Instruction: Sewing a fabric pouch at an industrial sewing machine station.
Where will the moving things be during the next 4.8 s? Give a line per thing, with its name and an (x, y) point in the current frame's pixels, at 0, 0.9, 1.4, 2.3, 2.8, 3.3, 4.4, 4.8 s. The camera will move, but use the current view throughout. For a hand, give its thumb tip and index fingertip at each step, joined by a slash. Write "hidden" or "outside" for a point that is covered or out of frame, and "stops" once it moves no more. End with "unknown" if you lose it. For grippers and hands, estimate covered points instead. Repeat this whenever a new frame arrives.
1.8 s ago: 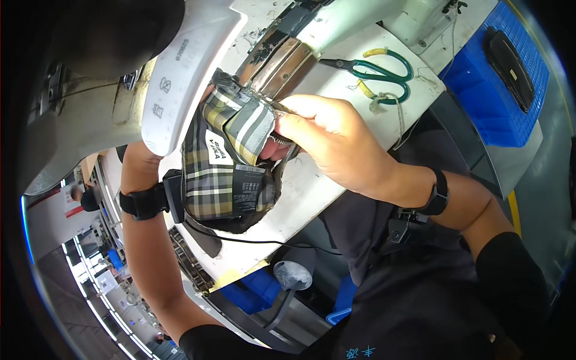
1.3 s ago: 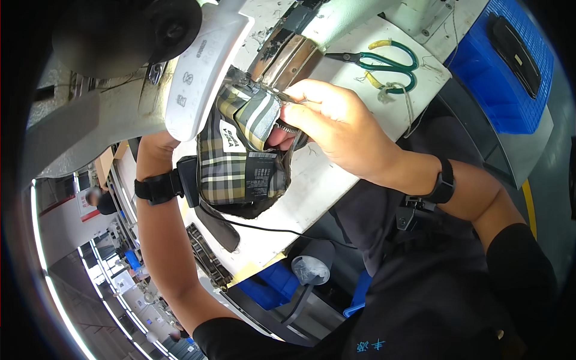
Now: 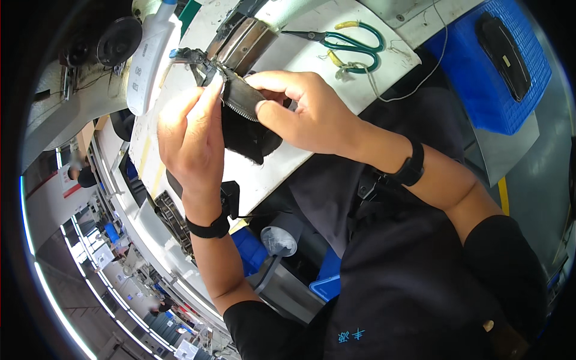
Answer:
left hand: (215, 99)/(215, 82) (206, 90)/(197, 77) (220, 88)/(217, 77) (223, 101)/(193, 85) (213, 90)/(202, 79) (227, 89)/(219, 78) (216, 79)/(211, 68) (213, 92)/(207, 74)
right hand: (263, 109)/(240, 97) (234, 89)/(231, 77) (240, 97)/(230, 83) (230, 90)/(231, 73) (240, 95)/(237, 88) (243, 108)/(226, 83) (236, 94)/(234, 83) (232, 89)/(237, 81)

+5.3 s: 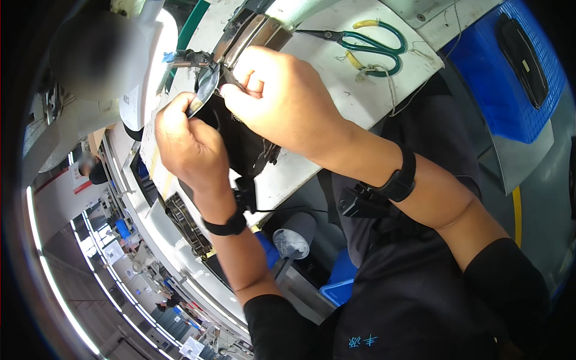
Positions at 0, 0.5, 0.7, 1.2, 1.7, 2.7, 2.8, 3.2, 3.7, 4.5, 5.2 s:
black zippered pouch with plaid lining: (238, 128) (239, 130) (240, 126) (243, 130) (244, 126) (243, 128) (245, 129) (246, 133) (247, 132) (240, 137) (253, 143)
left hand: (186, 118)/(188, 92) (219, 90)/(212, 75) (217, 95)/(217, 78) (211, 95)/(219, 76) (210, 94)/(218, 76) (208, 108)/(215, 81) (208, 100)/(216, 78) (210, 97)/(219, 79) (199, 104)/(207, 77) (198, 99)/(209, 81) (219, 90)/(220, 73)
right hand: (231, 90)/(248, 85) (255, 97)/(254, 82) (257, 100)/(252, 85) (246, 104)/(251, 93) (250, 103)/(249, 82) (244, 100)/(249, 80) (244, 99)/(248, 81) (246, 95)/(246, 88) (231, 79)/(263, 89) (240, 101)/(248, 93) (238, 91)/(249, 88)

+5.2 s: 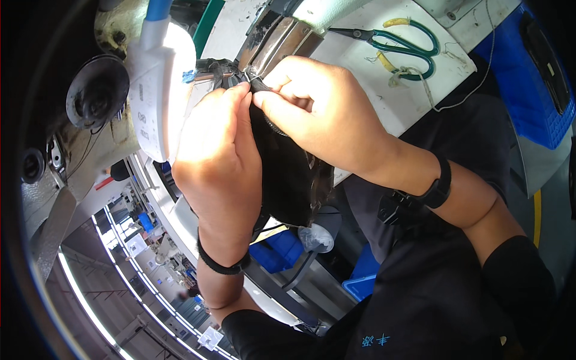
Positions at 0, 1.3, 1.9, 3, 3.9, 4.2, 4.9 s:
black zippered pouch with plaid lining: (284, 157) (303, 142) (286, 126) (283, 126) (285, 139) (272, 139) (267, 103)
left hand: (245, 103)/(245, 86) (262, 99)/(255, 88) (314, 163)/(301, 127) (317, 163)/(302, 142) (273, 178)/(267, 155) (289, 168)/(280, 149) (339, 151)/(322, 135)
right hand: (265, 102)/(276, 99) (282, 98)/(277, 97) (316, 133)/(299, 101) (319, 145)/(297, 116) (312, 110)/(313, 95) (346, 68)/(343, 69) (343, 108)/(328, 88)

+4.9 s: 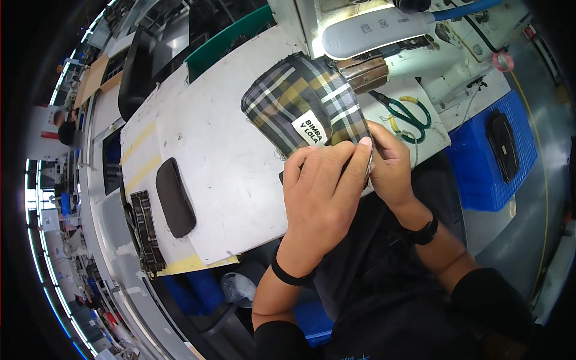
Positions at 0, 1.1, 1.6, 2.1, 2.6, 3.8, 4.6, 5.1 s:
black zippered pouch with plaid lining: (308, 110) (330, 123) (320, 113) (319, 109) (331, 112) (319, 94) stops
left hand: (363, 167)/(369, 143) (347, 163)/(354, 136) (326, 123)/(337, 102) (324, 128)/(339, 105) (325, 130)/(341, 108) (317, 108)/(330, 90) (313, 112)/(329, 93) (319, 110)/(332, 93)
right hand: (359, 142)/(352, 123) (360, 148)/(344, 124) (335, 118)/(317, 100) (345, 138)/(336, 112) (349, 137)/(327, 118) (336, 115)/(317, 101) (322, 132)/(325, 106) (335, 123)/(324, 106)

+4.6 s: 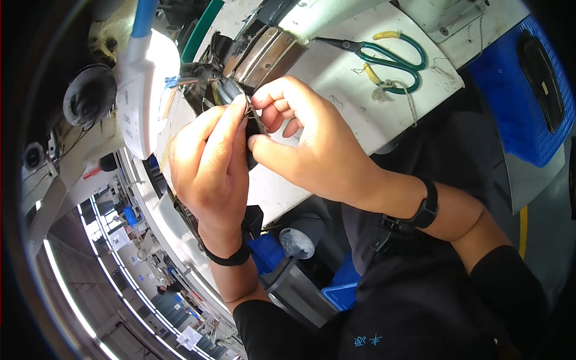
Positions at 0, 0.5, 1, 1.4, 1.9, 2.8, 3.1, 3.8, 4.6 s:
black zippered pouch with plaid lining: (229, 101) (232, 103) (232, 107) (228, 103) (231, 103) (222, 110) (230, 112) (239, 119) (239, 118)
left hand: (243, 121)/(240, 102) (247, 117)/(241, 102) (249, 117)/(235, 110) (240, 117)/(231, 105) (239, 107)/(232, 98) (225, 121)/(204, 124) (228, 115)/(213, 103) (214, 115)/(198, 97) (219, 103)/(211, 87)
right hand: (254, 142)/(252, 108) (270, 122)/(253, 107) (267, 132)/(259, 114) (266, 126)/(257, 114) (259, 116)/(253, 104) (248, 98)/(248, 97) (243, 98)/(251, 97) (267, 111)/(259, 96) (257, 114)/(250, 94)

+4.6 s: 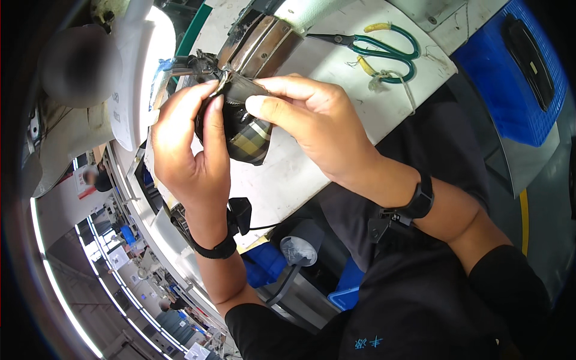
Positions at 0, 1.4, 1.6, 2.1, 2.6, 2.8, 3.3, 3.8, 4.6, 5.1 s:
left hand: (214, 100)/(206, 83) (215, 109)/(218, 89) (211, 109)/(215, 91) (214, 107)/(217, 86) (220, 107)/(217, 85) (219, 115)/(213, 89) (204, 102)/(208, 83) (196, 97)/(196, 81) (201, 94)/(197, 79) (219, 102)/(219, 84)
right hand: (254, 110)/(246, 91) (255, 112)/(246, 89) (254, 113)/(247, 91) (243, 106)/(245, 97) (242, 115)/(251, 94) (243, 107)/(252, 90) (243, 95)/(260, 118) (246, 90)/(264, 97) (244, 77)/(276, 99) (247, 106)/(260, 101)

